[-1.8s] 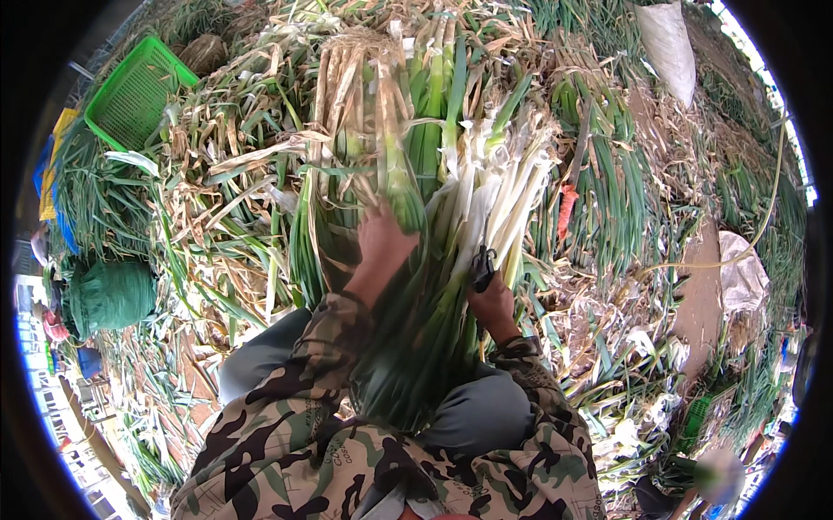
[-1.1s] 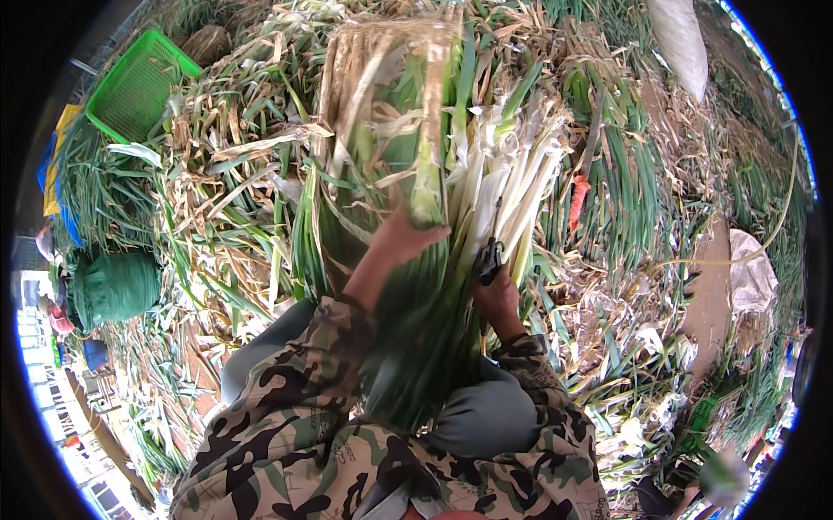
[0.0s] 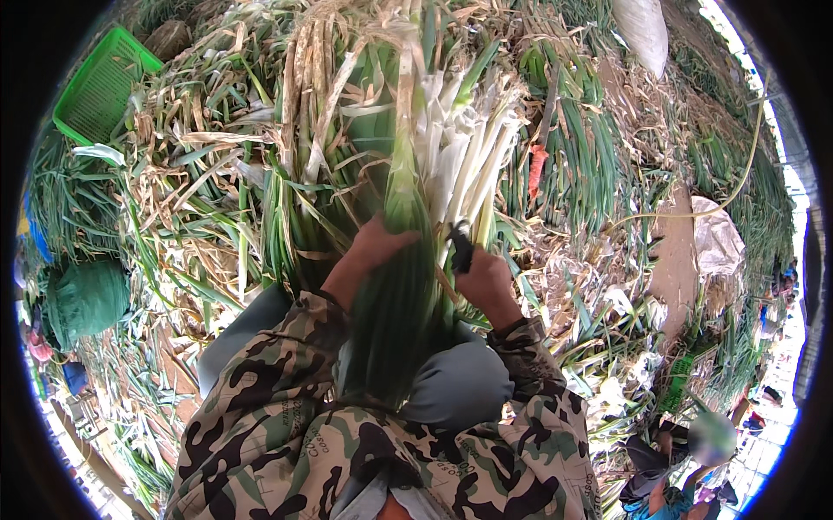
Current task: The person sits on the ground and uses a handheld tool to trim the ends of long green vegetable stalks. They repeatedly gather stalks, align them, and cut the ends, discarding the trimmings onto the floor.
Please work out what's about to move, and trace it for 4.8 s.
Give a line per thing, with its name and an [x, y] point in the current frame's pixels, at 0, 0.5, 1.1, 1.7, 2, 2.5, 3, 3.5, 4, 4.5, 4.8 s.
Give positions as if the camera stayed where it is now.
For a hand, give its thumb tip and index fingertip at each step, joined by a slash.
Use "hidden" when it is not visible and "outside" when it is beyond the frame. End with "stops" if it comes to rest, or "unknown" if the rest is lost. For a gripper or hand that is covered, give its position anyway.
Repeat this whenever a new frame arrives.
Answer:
black air gun with metal nozzle: [461, 247] [442, 218] [429, 146] [437, 187] [444, 257] [442, 280] [427, 220] [427, 148] [420, 221] [426, 164] [425, 141]
bunch of thick green onions: [404, 218] [402, 219] [400, 209] [399, 210] [385, 216] [376, 232] [365, 218] [373, 224] [367, 226] [373, 222] [376, 222]
left hand: [421, 236]/[396, 213] [423, 235]/[387, 209] [423, 238]/[389, 212] [426, 238]/[390, 194] [388, 226]/[381, 199] [368, 235]/[378, 211] [364, 233]/[371, 217] [369, 240]/[377, 221] [365, 242]/[379, 220] [366, 239]/[379, 222] [372, 242]/[378, 224]
right hand: [453, 269]/[469, 264] [446, 237]/[460, 228] [428, 161]/[446, 159] [433, 208]/[448, 197] [447, 267]/[462, 258] [449, 295]/[459, 284] [431, 241]/[444, 229] [425, 167]/[439, 165] [425, 236]/[439, 227] [425, 187]/[440, 181] [425, 158]/[440, 156]

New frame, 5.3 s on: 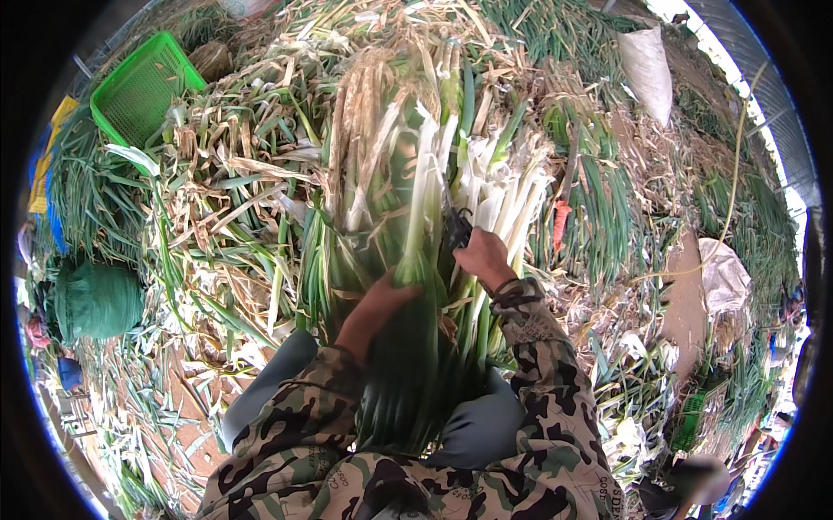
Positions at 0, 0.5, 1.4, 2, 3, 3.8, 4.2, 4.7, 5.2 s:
black air gun with metal nozzle: [458, 230] [488, 284] [533, 322] [500, 339] [536, 286] [511, 329] [492, 326] [501, 304] [482, 249]
bunch of thick green onions: [414, 273] [419, 280] [455, 311] [455, 311] hidden hidden hidden hidden hidden
bunch of slender green onions: [346, 247] [346, 247] [364, 250] [382, 258] [450, 293] [453, 302] [456, 301] [470, 319] [461, 319]
left hand: [419, 287]/[415, 267] [424, 306]/[405, 266] [385, 253]/[370, 239] [393, 264]/[387, 255] [461, 302]/[454, 292] [460, 324]/[457, 303] [473, 332]/[460, 305] [478, 336]/[474, 312] [470, 341]/[461, 314]
right hand: [460, 248]/[474, 240] [484, 308]/[493, 298] [530, 350]/[552, 329] [500, 365]/[523, 340] [514, 314]/[550, 291] [518, 349]/[528, 337] [507, 349]/[517, 336] [499, 329]/[510, 319] [485, 270]/[498, 263]

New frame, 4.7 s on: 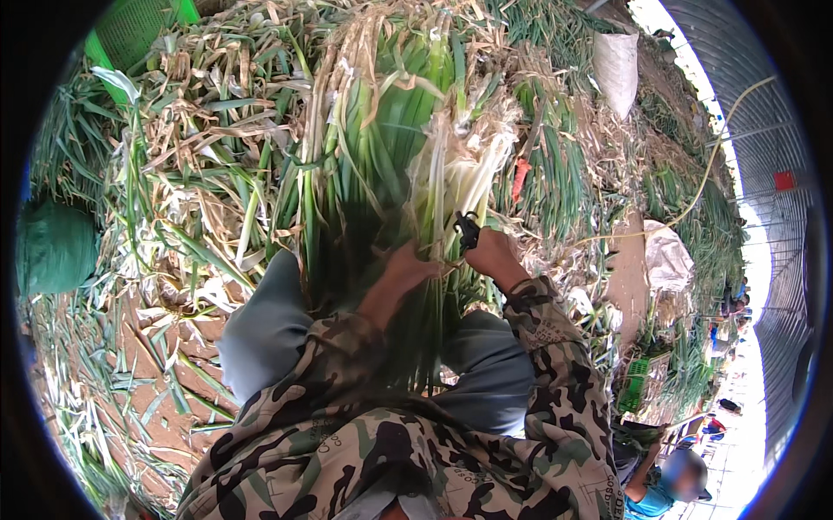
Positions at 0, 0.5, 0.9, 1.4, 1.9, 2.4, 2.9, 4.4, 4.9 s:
black air gun with metal nozzle: [467, 231] [449, 184] [453, 208] [472, 282] [469, 226] [466, 209] [470, 217] [443, 239] [428, 224]
bunch of slender green onions: [432, 252] [419, 245] [416, 240] [411, 244] [422, 239] [430, 232] stops
bunch of green onions with dry skins: [323, 175] [323, 175] [323, 175] [323, 175] [323, 175] [302, 169] [329, 183] [363, 269] [363, 261]
left hand: [443, 264]/[437, 243] [435, 270]/[423, 247] [428, 256]/[420, 241] [420, 248]/[418, 239] [436, 259]/[429, 244] [320, 180]/[292, 171] [351, 192]/[326, 189] [368, 270]/[376, 272] [362, 275]/[371, 272]
right hand: [466, 254]/[475, 247] [452, 201]/[462, 198] [457, 229]/[467, 224] [488, 295]/[494, 284] [469, 250]/[479, 242] [459, 226]/[472, 220] [466, 237]/[483, 230] [448, 269]/[456, 259] [435, 240]/[442, 230]

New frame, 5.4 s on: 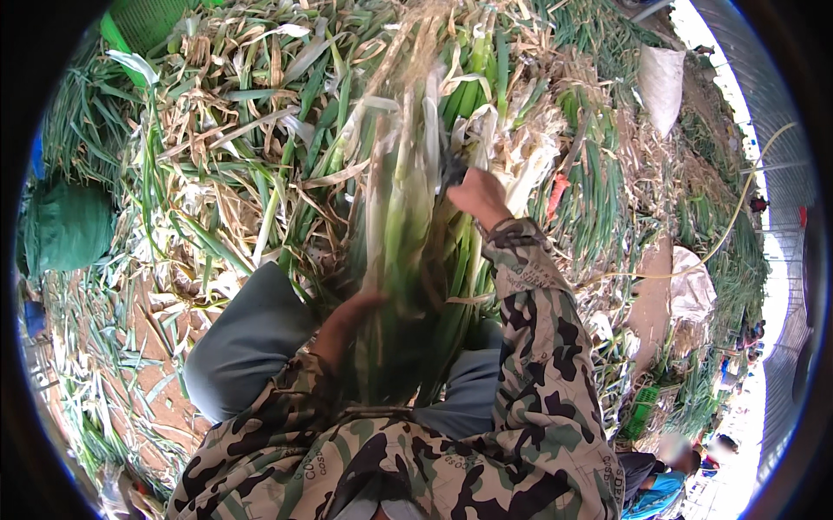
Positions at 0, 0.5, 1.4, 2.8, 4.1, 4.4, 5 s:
black air gun with metal nozzle: [453, 173] [458, 263] [442, 215] [475, 281] [488, 306] [476, 319] [453, 270]
bunch of green onions with dry skins: [392, 277] [398, 279] [401, 272] [401, 292] [431, 288] [418, 284] [422, 286]
left hand: [389, 292]/[399, 289] [407, 290]/[415, 282] [414, 288]/[420, 280] [389, 295]/[413, 292] [441, 286]/[448, 277] [418, 288]/[425, 282] [439, 291]/[445, 278]
right hand: [454, 191]/[464, 186] [472, 279]/[478, 265] [445, 235]/[459, 226] [483, 296]/[493, 284] [498, 330]/[504, 312] [492, 328]/[496, 312] [464, 294]/[473, 279]

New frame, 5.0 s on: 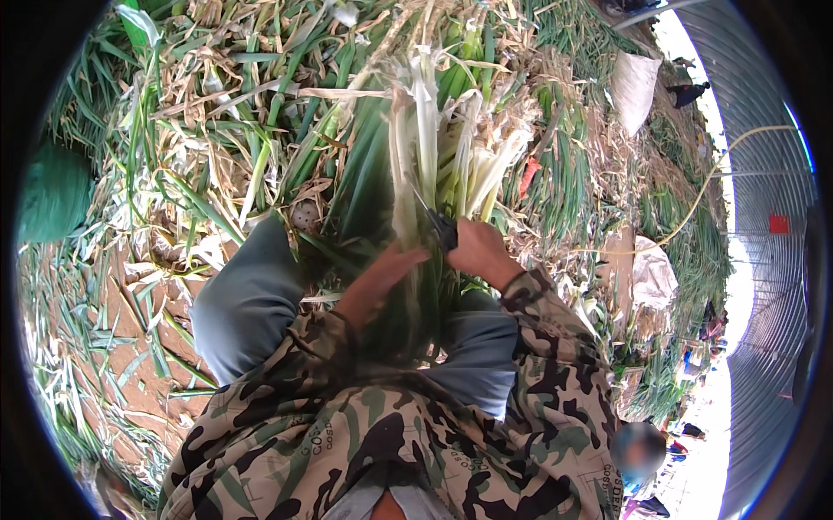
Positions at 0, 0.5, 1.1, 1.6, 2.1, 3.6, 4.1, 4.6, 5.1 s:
black air gun with metal nozzle: [442, 230] [435, 224] [411, 163] [442, 227] [480, 232] [470, 276] [471, 211] [464, 189] [419, 183]
bunch of green onions with dry skins: [414, 243] [424, 237] [416, 215] [404, 214] [428, 264] [456, 270] [442, 250] [436, 216] [465, 189]
bunch of leafy green onions: hidden hidden hidden [364, 165] [364, 165] [364, 165] [364, 165] [364, 165] [364, 137]
left hand: [426, 251]/[430, 242] [427, 249]/[429, 241] [394, 225]/[389, 228] [390, 211]/[377, 196] [424, 263]/[418, 231] [447, 270]/[434, 254] [439, 270]/[426, 253] [423, 241]/[413, 234] [386, 150]/[362, 121]
right hand: [453, 251]/[460, 239] [446, 241]/[452, 235] [424, 178]/[430, 176] [459, 241]/[465, 232] [479, 265]/[486, 253] [489, 290]/[494, 280] [475, 233]/[480, 227] [469, 204]/[475, 198] [429, 200]/[435, 191]

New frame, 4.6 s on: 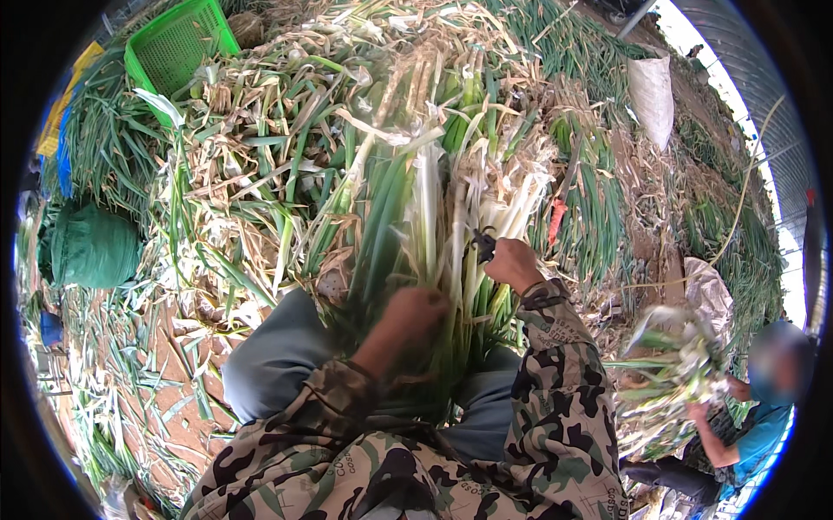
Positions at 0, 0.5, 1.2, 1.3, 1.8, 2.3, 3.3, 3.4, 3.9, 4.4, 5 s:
black air gun with metal nozzle: [484, 246] [436, 245] [469, 241] [474, 249] [509, 265] [518, 266] [482, 278] [492, 265] [486, 229] [482, 224] [486, 309]
bunch of green onions with dry skins: [427, 286] [450, 257] [450, 257] [450, 257] hidden hidden hidden hidden hidden hidden hidden
bunch of leafy green onions: [381, 214] [383, 203] [375, 190] [384, 197] [394, 236] [427, 285] [429, 299] [432, 298] [428, 305] [430, 278] [434, 280]
left hand: [444, 303]/[436, 296] [406, 213]/[380, 187] [397, 207]/[378, 192] [395, 213]/[377, 198] [409, 262]/[389, 236] [432, 299]/[428, 269] [439, 319]/[434, 307] [442, 319]/[436, 307] [438, 326]/[428, 310] [421, 280]/[424, 280] [432, 279]/[437, 281]
right hand: [489, 260]/[497, 253] [447, 261]/[454, 251] [484, 265]/[493, 251] [481, 271]/[494, 255] [507, 289]/[527, 279] [509, 287]/[532, 275] [487, 298]/[494, 291] [489, 291]/[496, 286] [482, 247]/[494, 248] [481, 244]/[493, 245] [495, 323]/[502, 307]

